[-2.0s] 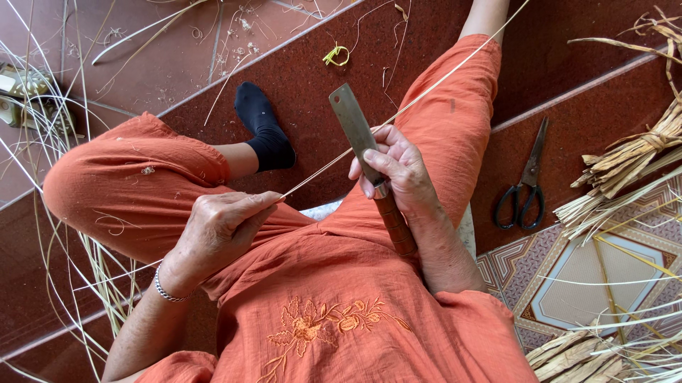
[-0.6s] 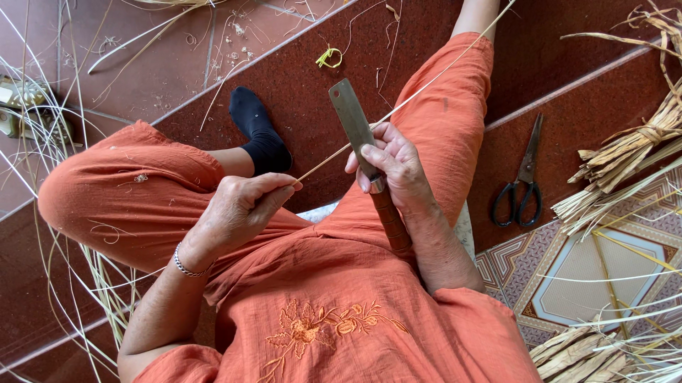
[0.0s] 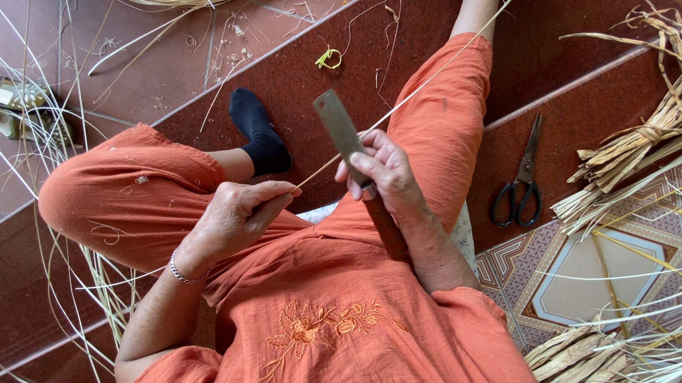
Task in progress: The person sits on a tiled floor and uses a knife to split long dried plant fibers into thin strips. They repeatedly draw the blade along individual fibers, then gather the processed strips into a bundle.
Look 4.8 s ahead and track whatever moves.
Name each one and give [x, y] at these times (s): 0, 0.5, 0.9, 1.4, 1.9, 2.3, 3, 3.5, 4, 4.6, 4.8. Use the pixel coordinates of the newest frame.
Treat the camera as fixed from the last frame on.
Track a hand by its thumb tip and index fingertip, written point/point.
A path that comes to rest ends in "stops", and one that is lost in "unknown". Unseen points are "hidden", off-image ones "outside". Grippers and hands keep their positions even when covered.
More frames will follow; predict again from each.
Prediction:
flat-bladed knife with wooden handle: [360, 174] [361, 173] [353, 179] [373, 165] [390, 155] [398, 152] [356, 177] [374, 164] [391, 152] [371, 166] [350, 182]
long pale plant fiber strip: [320, 170] [316, 173] [311, 169] [324, 165] [325, 166] [319, 163] [326, 163] [326, 164] [327, 161] [333, 154] [323, 162]
left hand: [288, 201]/[294, 187] [278, 205]/[284, 193] [283, 198]/[285, 184] [285, 198]/[291, 184] [262, 215]/[269, 199] [237, 214]/[243, 197] [310, 181]/[313, 172] [289, 195]/[294, 184] [265, 207]/[270, 195] [316, 172]/[315, 163] [315, 173]/[317, 164]
right hand: [357, 153]/[354, 144] [361, 151]/[359, 143] [350, 160]/[346, 150] [369, 145]/[366, 137] [389, 134]/[388, 122] [397, 128]/[397, 119] [353, 154]/[350, 146] [373, 142]/[371, 134] [396, 128]/[394, 119] [367, 143]/[364, 132] [344, 162]/[340, 151]

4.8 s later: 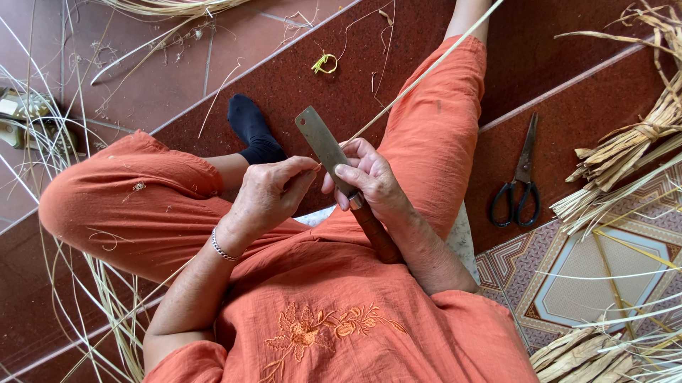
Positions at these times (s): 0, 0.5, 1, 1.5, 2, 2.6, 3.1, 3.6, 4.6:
flat-bladed knife with wooden handle: [347, 184] [369, 170] [385, 157] [407, 145] [351, 180] [384, 162] [400, 154] [362, 178] [360, 178]
left hand: [313, 175]/[315, 167] [296, 190]/[299, 182] [266, 204]/[271, 194] [231, 211]/[237, 198] [313, 179]/[313, 168] [282, 198]/[286, 187] [266, 205]/[269, 193] [311, 185]/[311, 178] [302, 192]/[301, 181]
right hand: [342, 164]/[338, 153] [365, 150]/[364, 142] [384, 136]/[384, 127] [409, 123]/[410, 115] [349, 157]/[348, 148] [381, 142]/[381, 133] [400, 133]/[400, 125] [357, 158]/[352, 149] [356, 155]/[350, 152]

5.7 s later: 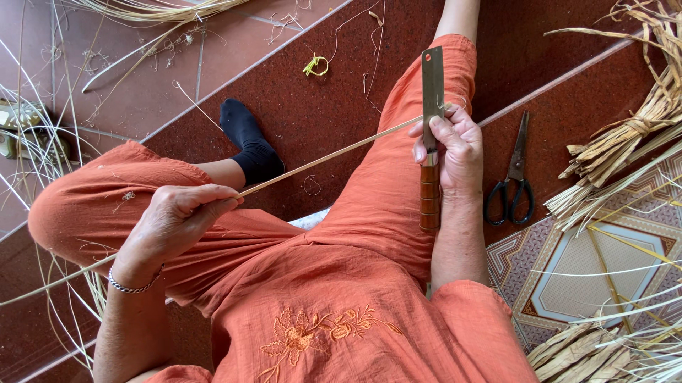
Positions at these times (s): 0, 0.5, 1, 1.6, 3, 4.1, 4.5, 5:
flat-bladed knife with wooden handle: [432, 139] [465, 133] [497, 130] [438, 148] [374, 175] [369, 179] stops
long pale plant fiber strip: [256, 189] [223, 137] [207, 117] [261, 127] [198, 108] [234, 139] stops
left hand: [232, 205]/[238, 194] [196, 153]/[195, 142] [189, 127]/[186, 121] [237, 134]/[241, 129] [332, 93]/[322, 90] [338, 146]/[332, 142] [339, 150]/[332, 144] [340, 152]/[333, 146]
right hand: [436, 118]/[434, 113] [486, 114]/[477, 102] [520, 113]/[510, 96] [447, 125]/[452, 86] [390, 145]/[353, 150] [395, 163]/[348, 137] [397, 169]/[349, 142] [398, 172]/[350, 144]

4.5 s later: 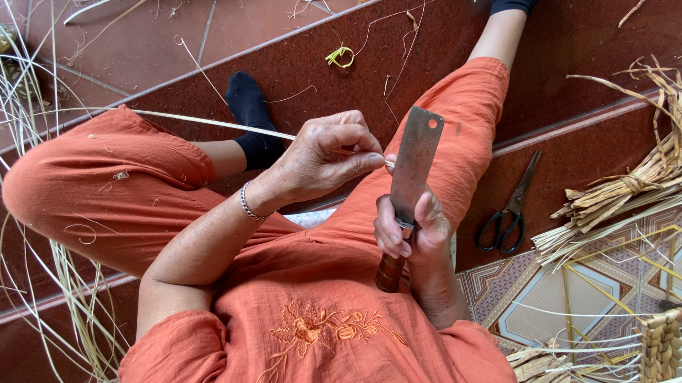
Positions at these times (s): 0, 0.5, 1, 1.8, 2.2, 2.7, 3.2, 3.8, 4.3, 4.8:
long pale plant fiber strip: [277, 134] [278, 134] [278, 140] [278, 142] [277, 144] [277, 144] [279, 156] [281, 146] [280, 143] [275, 139]
left hand: [382, 166]/[375, 158] [383, 168]/[376, 160] [386, 171]/[375, 164] [389, 173]/[378, 166] [392, 175]/[380, 167] [394, 176]/[382, 169] [395, 176]/[383, 173] [390, 179]/[378, 171] [385, 178]/[371, 170] [387, 165]/[378, 157]
right hand: [437, 197]/[389, 158] [437, 200]/[391, 161] [432, 203]/[392, 164] [435, 202]/[389, 164] [437, 202]/[391, 166] [439, 199]/[393, 166] [441, 209]/[396, 165] [436, 202]/[395, 171] [433, 196]/[389, 171] [439, 183]/[395, 157]

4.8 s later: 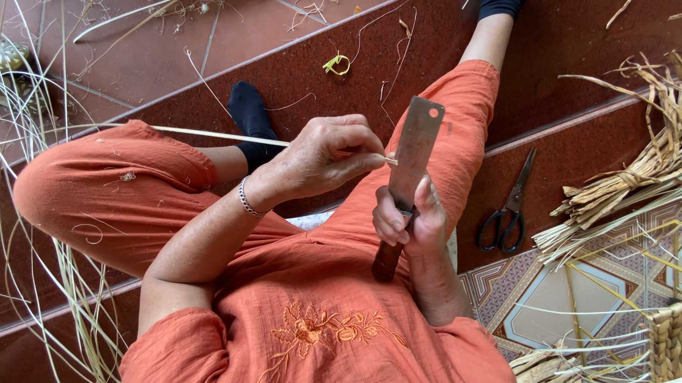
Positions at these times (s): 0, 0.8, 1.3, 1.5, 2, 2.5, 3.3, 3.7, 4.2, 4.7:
flat-bladed knife with wooden handle: [404, 191] [400, 196] [396, 194] [393, 191] [397, 177] [400, 183] [432, 168] [451, 165] outside [507, 246]
long pale plant fiber strip: [273, 141] [274, 149] [275, 152] [277, 152] [283, 144] [283, 155] [260, 147] [261, 142] [239, 282] [258, 258]
left hand: [381, 164]/[372, 157] [381, 172]/[362, 165] [378, 169]/[362, 164] [376, 166]/[363, 161] [387, 165]/[359, 157] [380, 166]/[372, 168] [357, 144]/[363, 140] [386, 156]/[389, 147] [335, 353]/[362, 349] [346, 335]/[372, 329]
right hand: [433, 181]/[389, 156] [427, 181]/[380, 170] [423, 179]/[378, 169] [421, 174]/[378, 174] [419, 164]/[386, 154] [423, 168]/[391, 165] [467, 152]/[418, 145] [489, 161]/[423, 138] outside/[416, 382] outside

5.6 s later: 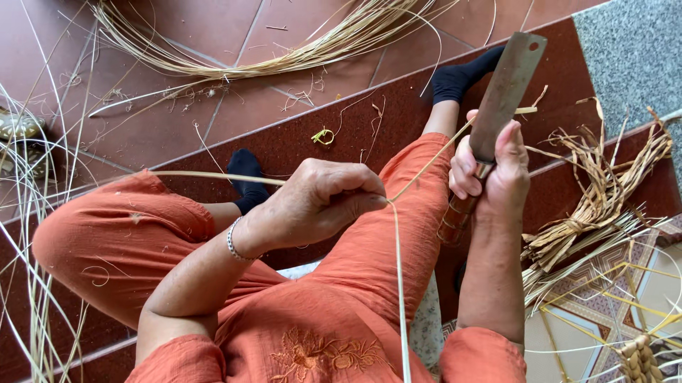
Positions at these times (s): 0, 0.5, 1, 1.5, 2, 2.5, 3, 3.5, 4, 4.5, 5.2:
flat-bladed knife with wooden handle: [490, 138] [475, 122] [415, 192] [414, 162] [414, 145] [419, 140] [415, 146] [385, 184] [417, 217] [471, 275] [456, 189]
long pale plant fiber strip: [277, 182] [285, 154] [277, 157] [274, 153] [277, 141] [264, 143] [330, 125] [288, 163] [233, 276] [331, 252] [317, 204]
left hand: [381, 205]/[377, 199] [373, 179]/[371, 176] [368, 170]/[359, 161] [357, 159]/[352, 157] [345, 150]/[345, 149] [330, 146]/[330, 144] [321, 130]/[320, 129] [368, 167]/[357, 160] [322, 354]/[331, 346] [322, 240]/[317, 230] [316, 207]/[309, 203]
right hand: [522, 126]/[475, 114] [509, 98]/[471, 93] [443, 182]/[391, 162] [437, 148]/[396, 145] [435, 121]/[404, 121] [436, 114]/[411, 116] [434, 124]/[400, 120] [407, 169]/[367, 170] outside [493, 287]/[434, 327] [486, 177]/[445, 170]

